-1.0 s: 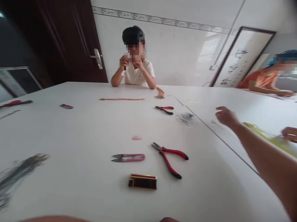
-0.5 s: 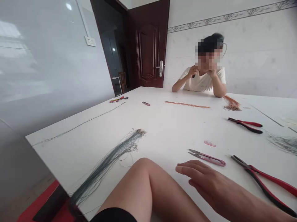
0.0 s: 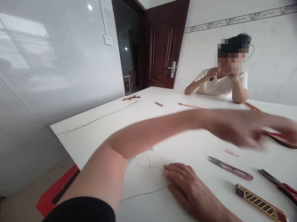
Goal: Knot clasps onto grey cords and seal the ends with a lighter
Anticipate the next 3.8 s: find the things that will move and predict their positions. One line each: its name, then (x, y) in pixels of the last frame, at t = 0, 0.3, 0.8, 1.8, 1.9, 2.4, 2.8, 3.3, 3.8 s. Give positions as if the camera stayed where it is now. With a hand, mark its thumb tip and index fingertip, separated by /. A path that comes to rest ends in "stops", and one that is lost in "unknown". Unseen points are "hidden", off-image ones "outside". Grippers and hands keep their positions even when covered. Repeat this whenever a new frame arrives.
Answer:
grey cord with metal clasp: (166, 184) (166, 184) (165, 178) (169, 178) (177, 180) outside outside outside outside
left hand: (213, 120)/(205, 126) (158, 120)/(157, 119) (153, 126)/(153, 124) (161, 115)/(161, 114) (178, 112)/(177, 106) unknown
right hand: (172, 185)/(163, 176) (175, 182)/(165, 171) (177, 183)/(165, 172) (178, 179)/(169, 172) (191, 155)/(186, 152) unknown

